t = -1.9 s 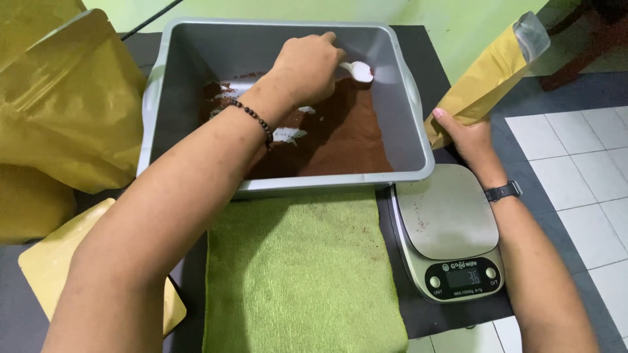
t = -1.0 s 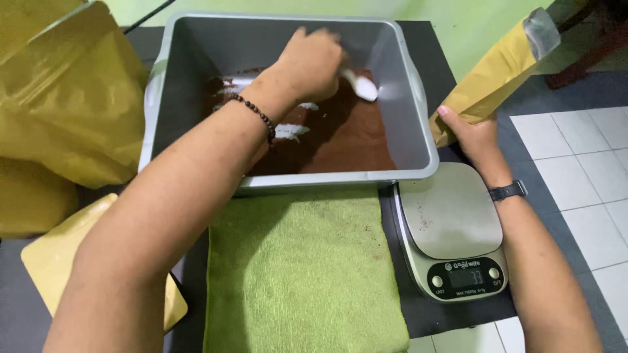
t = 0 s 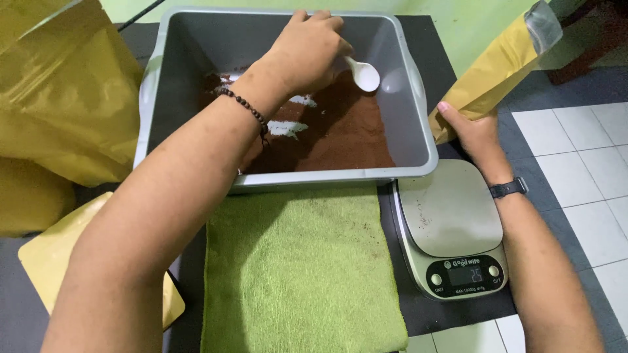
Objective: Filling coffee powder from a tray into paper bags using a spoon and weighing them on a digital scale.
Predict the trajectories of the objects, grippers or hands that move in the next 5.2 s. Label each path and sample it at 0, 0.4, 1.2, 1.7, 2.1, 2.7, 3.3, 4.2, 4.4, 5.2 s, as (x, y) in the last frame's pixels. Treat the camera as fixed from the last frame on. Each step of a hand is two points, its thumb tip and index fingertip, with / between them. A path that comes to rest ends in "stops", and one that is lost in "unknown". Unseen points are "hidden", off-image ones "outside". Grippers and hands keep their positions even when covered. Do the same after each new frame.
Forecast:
white plastic spoon: (359, 71) (361, 80) (360, 93) (358, 104) (370, 98) (361, 121) (350, 80) (350, 67) (355, 116) (346, 75)
left hand: (340, 68)/(347, 59) (330, 69)/(335, 73) (332, 77)/(346, 79) (317, 81)/(338, 95) (346, 77)/(370, 85) (322, 97)/(349, 109) (314, 77)/(315, 83) (310, 67)/(320, 69) (320, 88)/(338, 102) (306, 75)/(307, 84)

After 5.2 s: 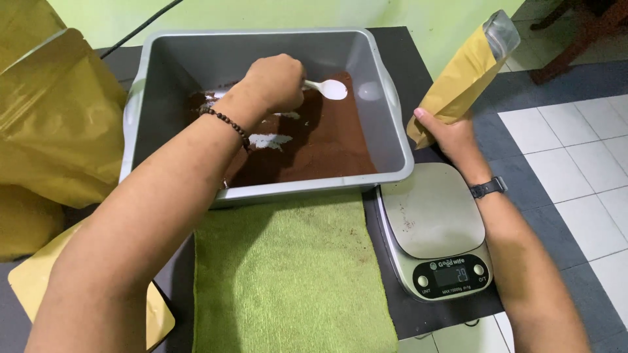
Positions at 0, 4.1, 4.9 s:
white plastic spoon: (325, 88) (318, 78) (319, 73)
open yellow foil-lined paper bag: (464, 79) (448, 92) (448, 92)
left hand: (286, 90)/(289, 98) (290, 74)/(303, 76) (277, 72)/(295, 75)

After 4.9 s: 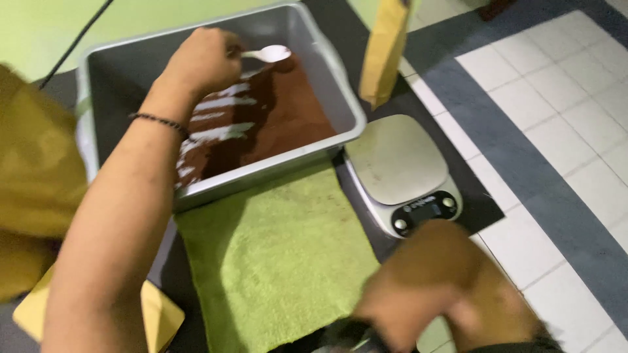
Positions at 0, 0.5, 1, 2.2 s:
white plastic spoon: (265, 54) (278, 61) (279, 64) (285, 80)
open yellow foil-lined paper bag: (384, 49) (384, 49) (388, 36) (394, 32)
left hand: (224, 62)/(243, 61) (252, 71)/(250, 76) (248, 71)/(261, 74) (251, 79)/(268, 81)

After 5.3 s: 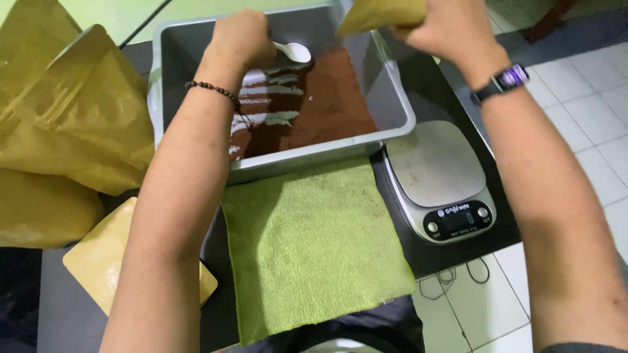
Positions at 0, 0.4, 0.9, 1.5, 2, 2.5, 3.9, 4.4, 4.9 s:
white plastic spoon: (291, 50) (303, 60) (318, 50) (295, 83) (318, 91) (350, 75) (349, 79) (346, 78) (342, 77)
open yellow foil-lined paper bag: (381, 14) (459, 25) (448, 34) (448, 38) (450, 33) (453, 29) stops
left hand: (258, 47)/(258, 46) (283, 50)/(279, 56) (298, 44)/(290, 47) (277, 61)/(275, 65) (304, 73)/(290, 80) (321, 61)/(313, 74) (314, 68)/(307, 76) (310, 70)/(306, 84) (303, 71)/(305, 84)
right hand: (394, 27)/(405, 14) (420, 60)/(441, 41) (412, 71)/(435, 49) (412, 72)/(433, 50) (412, 69)/(431, 50) (411, 69)/(429, 50) (411, 70)/(424, 58) stops

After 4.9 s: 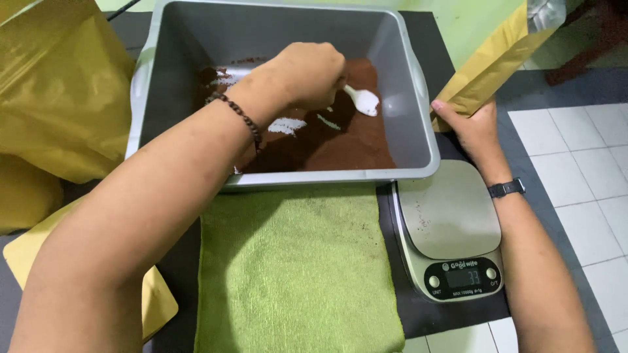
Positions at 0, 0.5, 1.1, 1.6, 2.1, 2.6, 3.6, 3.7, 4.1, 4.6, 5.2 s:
white plastic spoon: (359, 98) (361, 82) (356, 77) (355, 69) (354, 60) (364, 45) (355, 76) (359, 69) (357, 83) (357, 94) (372, 73)
left hand: (316, 82)/(316, 98) (332, 71)/(328, 77) (330, 63)/(334, 64) (322, 81)/(328, 69) (332, 66)/(333, 45) (355, 62)/(331, 51) (314, 66)/(315, 80) (339, 67)/(329, 68) (314, 68)/(316, 82) (315, 69)/(324, 85) (354, 60)/(340, 60)

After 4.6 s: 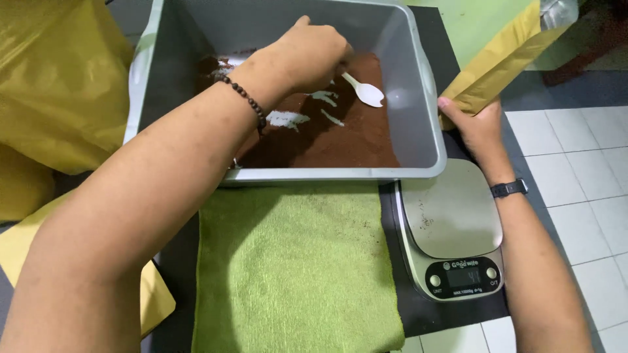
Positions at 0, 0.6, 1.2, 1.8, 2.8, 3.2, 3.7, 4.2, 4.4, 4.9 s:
white plastic spoon: (361, 89) (378, 67) (365, 88) (379, 83) (372, 84) (364, 87) (375, 100) (379, 111) (370, 112) (366, 107)
left hand: (319, 62)/(328, 79) (360, 54)/(346, 53) (332, 67)/(329, 78) (350, 54)/(337, 65) (342, 60)/(337, 71) (321, 67)/(324, 79) (338, 73)/(333, 88) (347, 83)/(335, 99) (341, 88)/(332, 105) (335, 85)/(326, 99)

